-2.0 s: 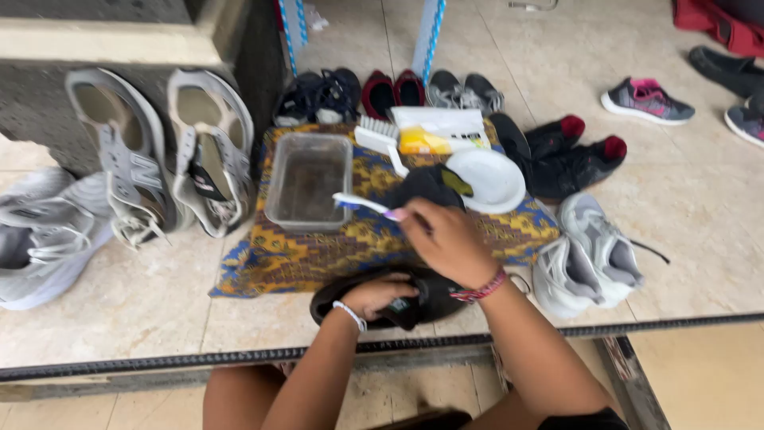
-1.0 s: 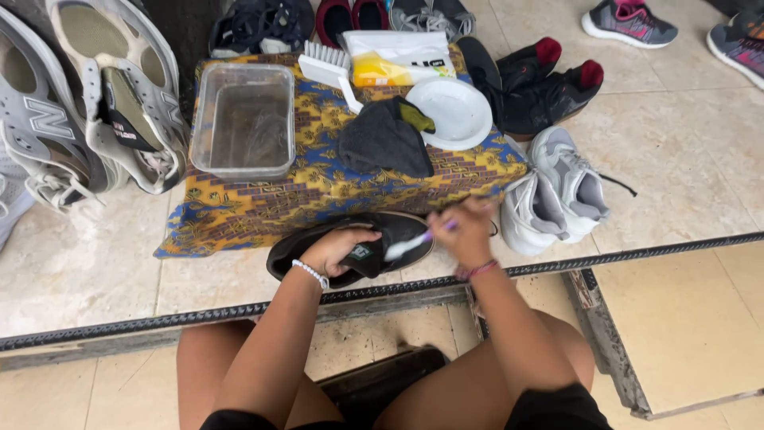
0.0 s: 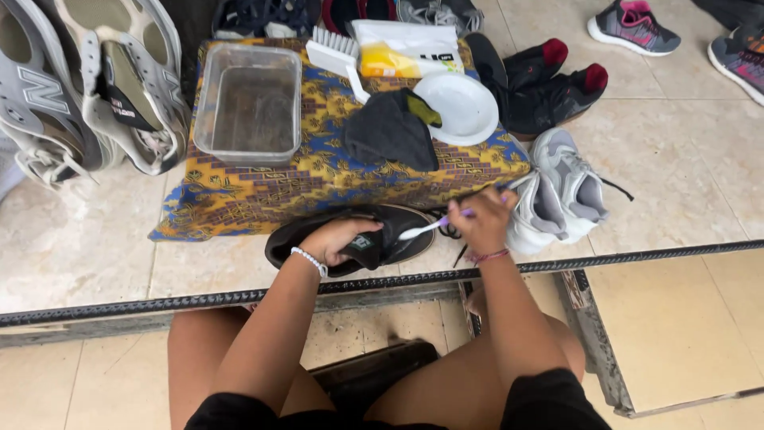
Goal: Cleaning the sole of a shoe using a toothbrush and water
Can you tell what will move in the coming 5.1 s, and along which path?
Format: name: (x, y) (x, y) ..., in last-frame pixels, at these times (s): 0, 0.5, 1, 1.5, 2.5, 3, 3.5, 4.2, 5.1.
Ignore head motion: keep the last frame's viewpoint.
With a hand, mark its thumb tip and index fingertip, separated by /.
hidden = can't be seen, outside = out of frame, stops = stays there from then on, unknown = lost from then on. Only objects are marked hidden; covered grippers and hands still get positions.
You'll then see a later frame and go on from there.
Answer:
purple and white toothbrush: (439, 223) (428, 240) (447, 225) (455, 221) (421, 243) (397, 214) (282, 116) (379, 225) (380, 228)
left hand: (381, 224)/(374, 222) (384, 226)/(378, 220) (377, 224)/(371, 222) (379, 223)/(374, 222) (379, 226)/(375, 229) (398, 253)/(390, 231) (357, 212)/(365, 216) (338, 192)/(362, 211) (339, 197)/(361, 209)
right hand: (451, 200)/(464, 213) (420, 223)/(446, 228) (448, 207)/(468, 213) (458, 200)/(476, 213) (420, 222)/(451, 234) (406, 218)/(419, 213) (292, 117)/(295, 127) (393, 228)/(386, 221) (385, 233)/(395, 228)

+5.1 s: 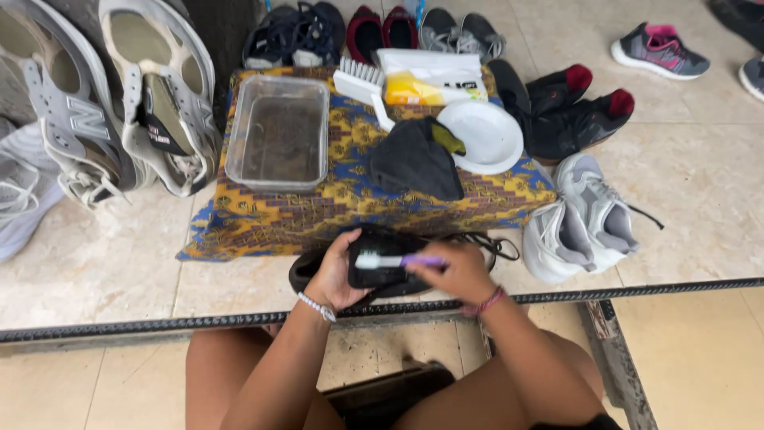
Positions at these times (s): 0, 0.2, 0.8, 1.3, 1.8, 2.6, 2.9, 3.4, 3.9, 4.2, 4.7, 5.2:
purple and white toothbrush: (403, 260) (405, 270) (408, 270) (431, 261) (464, 262) (454, 271) (460, 283) (329, 156) (344, 177) (433, 238) (454, 268) (439, 290)
left hand: (362, 227)/(383, 239) (365, 231)/(384, 243) (367, 233)/(383, 247) (366, 233)/(383, 245) (375, 233)/(386, 243) stops
right hand: (408, 266)/(418, 261) (408, 275)/(417, 271) (414, 275)/(424, 276) (437, 266)/(445, 269) (473, 246)/(480, 270) (454, 243)/(471, 253) (469, 247)/(459, 254) (348, 164)/(366, 162) (366, 173)/(388, 200) (444, 222)/(465, 249) (460, 244)/(479, 256) (441, 264)/(463, 272)

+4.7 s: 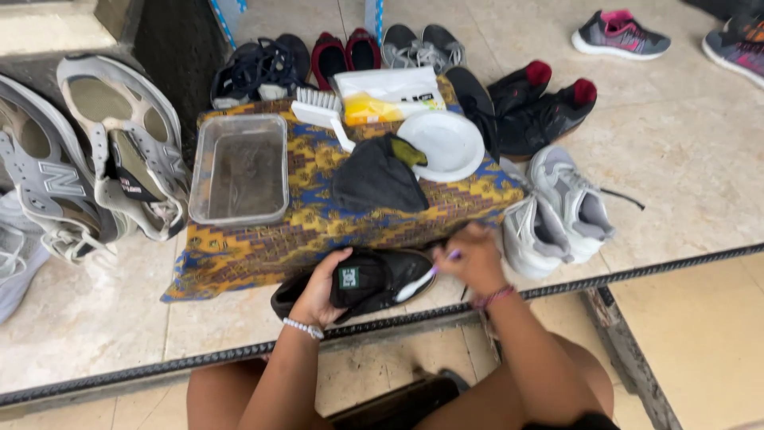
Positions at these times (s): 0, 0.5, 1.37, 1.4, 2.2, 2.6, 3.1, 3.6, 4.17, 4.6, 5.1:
purple and white toothbrush: (431, 274) (418, 298) (413, 281) (418, 274) (430, 284) (445, 256) (415, 269) (425, 257) (425, 261) (343, 228) (242, 201)
left hand: (353, 244)/(362, 255) (351, 247)/(362, 258) (349, 262)/(359, 270) (349, 264)/(359, 271) (348, 265)/(358, 271) (350, 265)/(361, 271) (349, 266)/(358, 271) (348, 265)/(358, 271) (349, 273)/(359, 276) (369, 286)/(374, 281) (372, 277)/(376, 264)
right hand: (434, 250)/(453, 259) (416, 271)/(439, 277) (420, 253)/(444, 259) (419, 257)/(443, 262) (435, 261)/(444, 262) (453, 233)/(467, 248) (416, 248)/(436, 255) (427, 239)/(447, 250) (428, 245)/(448, 257) (370, 240)/(358, 224) (259, 204)/(273, 210)

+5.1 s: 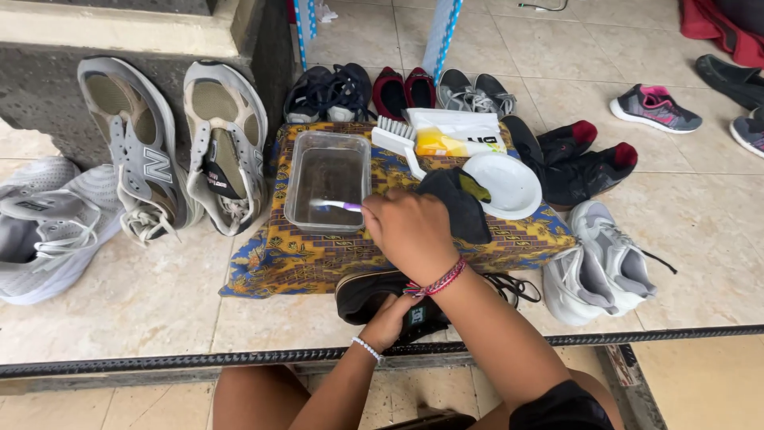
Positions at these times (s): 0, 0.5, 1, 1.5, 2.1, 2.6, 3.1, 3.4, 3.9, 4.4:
purple and white toothbrush: (350, 207) (473, 269) (494, 275) (467, 296) (446, 304) (441, 298) (472, 264) (458, 267) (358, 203) (354, 195)
black DC sneaker with gum sole: (403, 302) (411, 298) (409, 298) (410, 301) (404, 295) (402, 288) (404, 279) (399, 284) stops
left hand: (416, 298)/(417, 286) (408, 304)/(407, 291) (408, 307)/(403, 290) (423, 310)/(414, 289) (404, 288)/(385, 317) (395, 289)/(389, 283) (401, 281)/(404, 282) (429, 284)/(409, 294) (406, 282)/(411, 277) (394, 294)/(398, 295)
right hand: (366, 211)/(373, 219) (486, 270)/(494, 268) (503, 281)/(522, 277) (475, 302)/(489, 319) (451, 315)/(465, 336) (446, 313)/(458, 335) (475, 277)/(482, 296) (466, 278)/(462, 268) (367, 210)/(366, 198) (375, 216)/(362, 196)

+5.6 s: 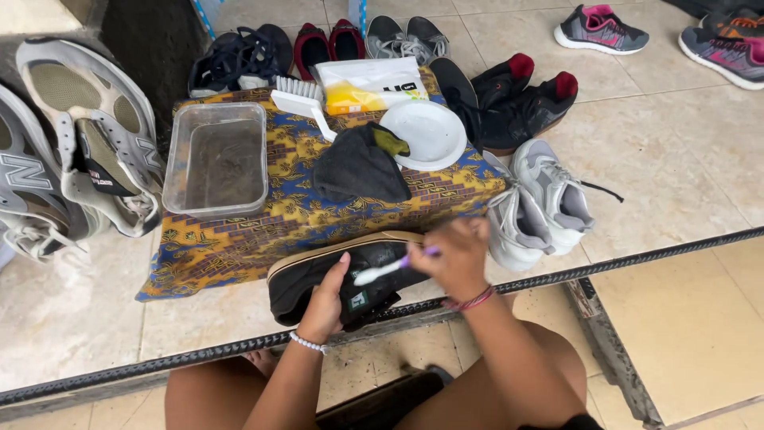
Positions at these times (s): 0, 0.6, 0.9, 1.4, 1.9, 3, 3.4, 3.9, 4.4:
purple and white toothbrush: (400, 263) (423, 240) (433, 228) (448, 232) (411, 262) (401, 263) (421, 243) (396, 244) (395, 259)
left hand: (341, 258)/(349, 262) (354, 247)/(362, 257) (354, 253)/(365, 265) (350, 252)/(366, 258) (342, 255)/(360, 263) (351, 282)/(354, 284) (364, 300)/(362, 282) (371, 300)/(371, 286) (375, 302)/(378, 293)
right hand: (409, 240)/(428, 250) (446, 216)/(456, 237) (459, 207)/(464, 228) (482, 210)/(485, 226) (438, 235)/(442, 246) (412, 237)/(427, 248) (440, 216)/(447, 229) (409, 235)/(420, 239) (408, 228)/(419, 249)

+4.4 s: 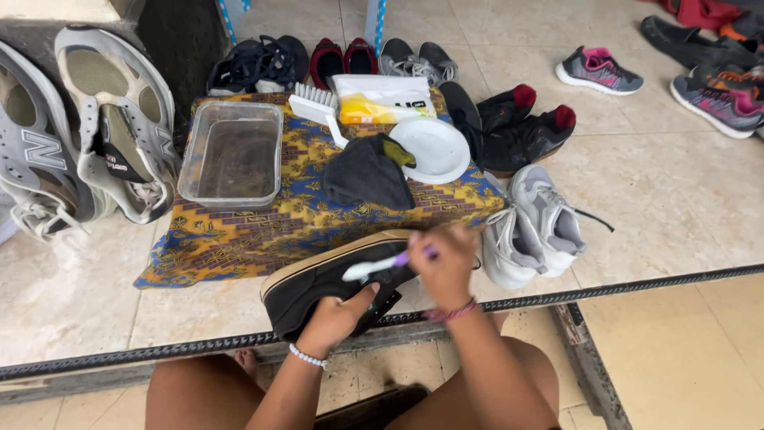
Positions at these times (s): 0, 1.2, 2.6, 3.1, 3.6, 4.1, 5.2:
purple and white toothbrush: (396, 260) (419, 252) (240, 168) (331, 206) (367, 262) (390, 265) (362, 262)
black DC sneaker with gum sole: (344, 282) (345, 278) (334, 275) (344, 274) (368, 274) (365, 277) (356, 276)
left hand: (371, 304)/(374, 296) (357, 290)/(353, 280) (344, 290)/(345, 289) (345, 267)/(348, 260) (371, 271)/(372, 262) (365, 273)/(364, 266) (364, 274)/(362, 265)
right hand: (411, 231)/(421, 252) (446, 227)/(455, 248) (266, 180)/(248, 167) (349, 211)/(331, 197) (388, 275)/(374, 270) (406, 271)/(392, 265) (382, 270)/(367, 263)

